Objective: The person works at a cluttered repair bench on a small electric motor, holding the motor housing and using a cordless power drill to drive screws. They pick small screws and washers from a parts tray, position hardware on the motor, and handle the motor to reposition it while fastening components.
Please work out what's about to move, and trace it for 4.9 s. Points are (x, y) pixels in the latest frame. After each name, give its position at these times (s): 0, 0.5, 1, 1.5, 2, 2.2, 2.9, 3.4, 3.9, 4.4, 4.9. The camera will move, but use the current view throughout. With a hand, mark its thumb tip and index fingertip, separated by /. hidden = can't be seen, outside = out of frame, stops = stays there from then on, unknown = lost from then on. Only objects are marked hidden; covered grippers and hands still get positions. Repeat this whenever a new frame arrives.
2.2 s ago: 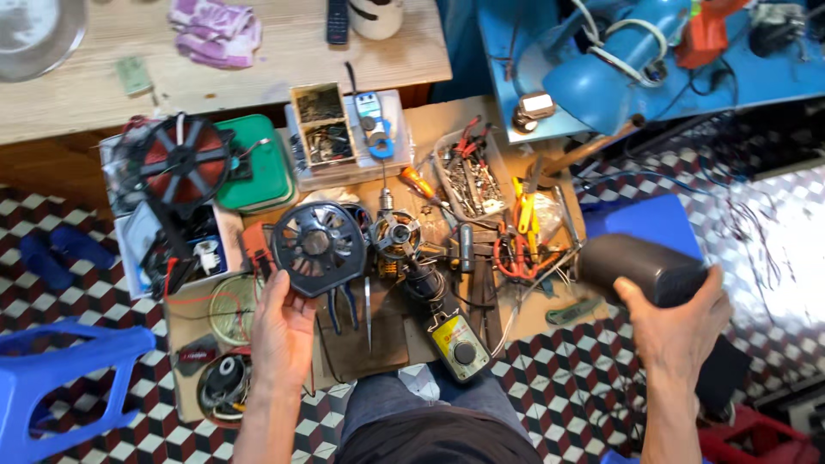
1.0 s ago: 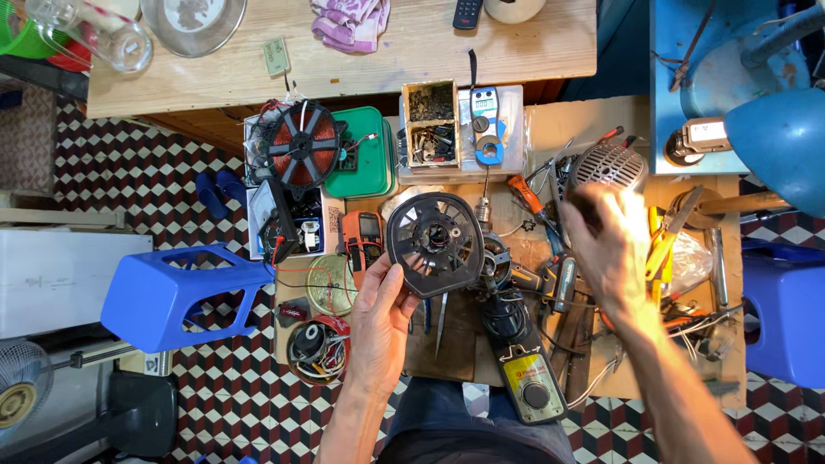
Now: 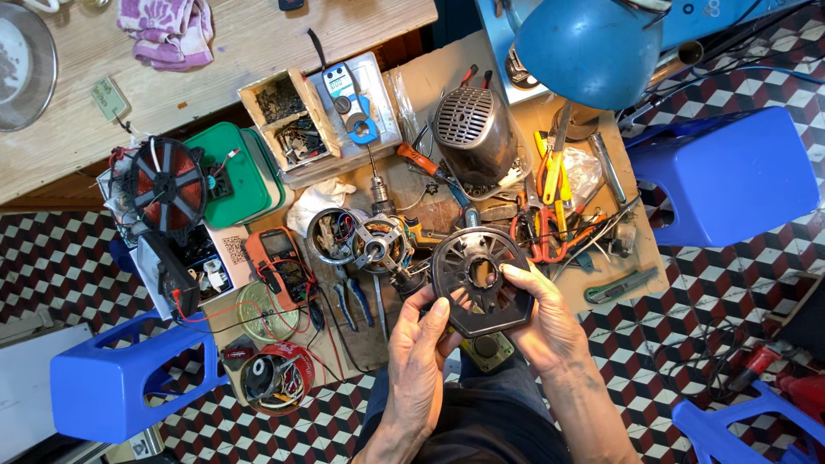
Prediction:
black round vented plastic plate: (482, 280) (480, 271) (482, 256) (483, 248) (469, 279) (459, 278) (438, 294) (341, 237) (361, 244) (368, 237) (369, 237)
left hand: (437, 304)/(440, 287) (444, 298)/(445, 278) (453, 280)/(454, 262) (440, 271)/(446, 255) (432, 304)/(436, 289) (423, 305)/(428, 291) (404, 326)/(409, 308) (323, 275)/(331, 257) (345, 279)/(352, 263) (356, 270)/(361, 258) (355, 268)/(360, 255)
right hand: (511, 273)/(497, 252) (510, 264)/(508, 245) (508, 250)/(507, 240) (564, 234)/(563, 230) (533, 163)/(533, 161) (534, 152)/(530, 151) (542, 140)/(539, 141) (417, 234)/(413, 210) (425, 245)/(423, 229) (421, 241)/(421, 215) (422, 241)/(422, 218)

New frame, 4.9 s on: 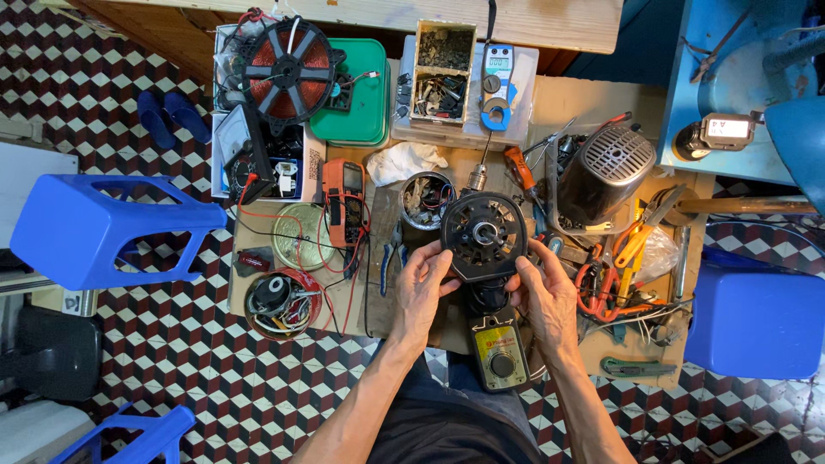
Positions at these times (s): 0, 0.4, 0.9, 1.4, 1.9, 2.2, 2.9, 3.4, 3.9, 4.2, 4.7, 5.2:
black round vented plastic plate: (483, 236) (484, 236) (485, 237) (467, 239) stops
dark motor housing cover with slotted end: (606, 174) (606, 174) (606, 174) (606, 174) (606, 174) (606, 174) (606, 174) (606, 174) (606, 174) (606, 174) (596, 129) (610, 58)
left hand: (444, 255)/(446, 244) (444, 254)/(446, 244) (445, 255)/(448, 246) (395, 331)/(394, 333) (349, 303)/(350, 305) (332, 289)/(337, 281) (333, 322)/(339, 312) (342, 323)/(345, 321) (400, 291)/(406, 277) (638, 206)/(594, 131) (621, 129)/(557, 56) (597, 96)/(628, 9)
right hand: (522, 262)/(523, 240) (522, 263)/(523, 242) (523, 262)/(524, 239) (561, 308)/(571, 296) (532, 317)/(529, 334) (513, 318)/(533, 296) (513, 323)/(537, 301) (501, 329)/(513, 303) (587, 349)/(602, 331) (594, 345)/(603, 329) (616, 331)/(627, 314) (588, 356)/(601, 342)

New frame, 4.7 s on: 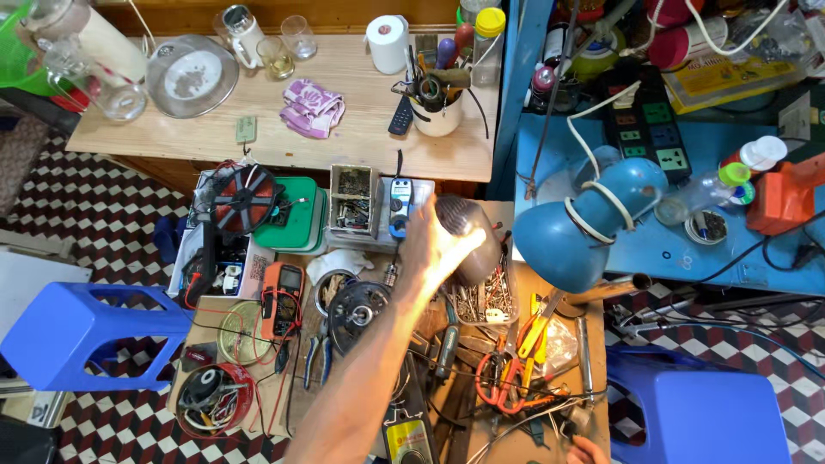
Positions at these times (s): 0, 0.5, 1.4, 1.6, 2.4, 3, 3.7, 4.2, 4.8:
dark motor housing cover with slotted end: (467, 238) (475, 192) (461, 218) stops
left hand: (480, 238)/(430, 191) (474, 216)/(478, 161) (473, 297)/(484, 286) (464, 304)/(481, 278) (473, 330)/(478, 310) (476, 316)/(476, 313) (473, 314)/(472, 313) (478, 316)/(482, 306) (480, 311)/(480, 300)
right hand: (560, 435)/(571, 416) outside/(550, 450) outside/(534, 452) outside/(543, 459) outside/(558, 463) outside (550, 438)/(554, 424) (532, 447)/(537, 432) (547, 453)/(551, 439)

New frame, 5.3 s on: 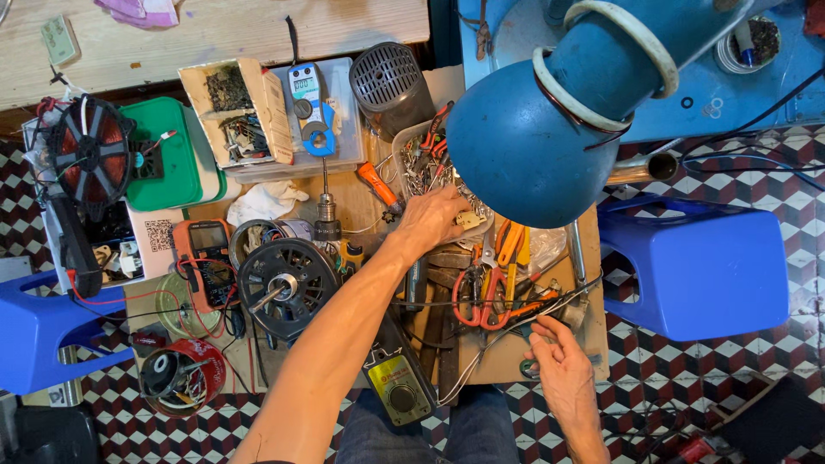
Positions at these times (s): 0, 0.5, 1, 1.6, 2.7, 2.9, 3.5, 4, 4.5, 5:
small flat beige plate with holes: (469, 220) (452, 163) stops
left hand: (457, 233)/(466, 207) (445, 173)/(434, 142) (448, 228)/(446, 217) (449, 215)/(424, 191) (451, 230)/(427, 212) (452, 232)/(427, 212) (469, 231)/(468, 217) (483, 287)/(459, 248) (461, 296)/(437, 265) (457, 300)/(433, 268)
right hand: (537, 338)/(539, 319) (532, 341)/(535, 322) (537, 345)/(541, 326) (521, 316)/(523, 297) (490, 218)/(486, 214) (505, 215)/(484, 202) (474, 194)/(463, 187) (487, 205)/(461, 187) (456, 213)/(428, 203) (475, 213)/(472, 211)

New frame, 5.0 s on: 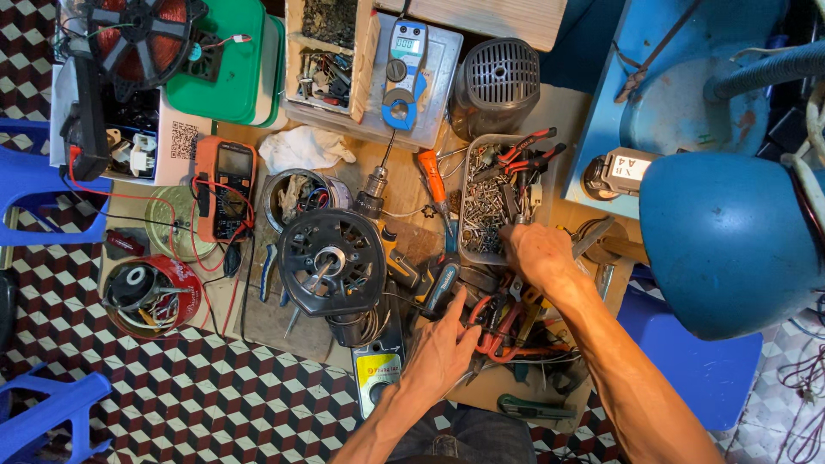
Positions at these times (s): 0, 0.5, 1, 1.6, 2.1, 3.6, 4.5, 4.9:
red-handled pliers: (521, 150) (521, 150) (521, 149) (523, 197) (485, 336) (474, 321) stops
red and black handled cutters: (534, 162) (534, 162) (534, 162) (537, 210) (506, 329) (506, 321) stops
small silver metal rod: hidden (519, 209) (522, 211) (569, 282) hidden (533, 237) (513, 204) (539, 207)
left hand: (474, 332)/(457, 289) (476, 312)/(460, 273) (494, 196)/(490, 152) (510, 217)/(493, 195) (481, 327)/(480, 303) (493, 226)/(484, 186) (483, 208)/(474, 190) (480, 196)/(482, 190)
right hand: (512, 248)/(509, 244) (512, 229)/(531, 235) (525, 227)/(530, 221) (555, 280)/(562, 274) (575, 256)/(558, 248) (535, 237)/(541, 232) (515, 206)/(516, 199) (541, 211)/(541, 211)

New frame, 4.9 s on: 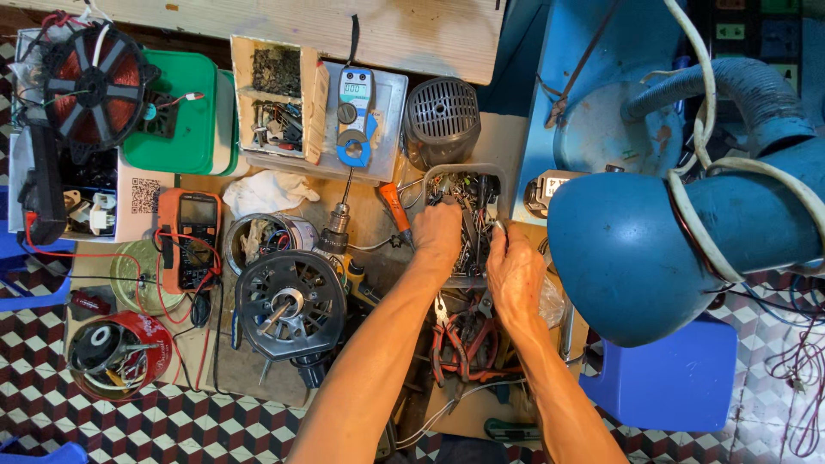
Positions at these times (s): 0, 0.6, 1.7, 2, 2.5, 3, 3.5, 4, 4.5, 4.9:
small silver metal rod: (498, 227) (457, 251) (489, 273) (498, 272) (476, 240) (485, 267) stops
left hand: (446, 220)/(448, 214) (432, 255)/(437, 254) (459, 237)/(452, 222) (456, 216)/(464, 206) (448, 276)/(457, 258) (442, 216)/(449, 212) (455, 225)/(449, 215) (455, 224)/(454, 220) (460, 224)/(462, 223) (449, 233)/(452, 229)
right hand: (498, 230)/(500, 230) (458, 252)/(462, 245) (488, 275)/(493, 265) (498, 275)/(501, 270) (476, 241)/(479, 232) (482, 268)/(488, 260) (489, 270)/(487, 280) (486, 269)/(493, 272) (486, 271)/(489, 263) (488, 267)/(492, 256)

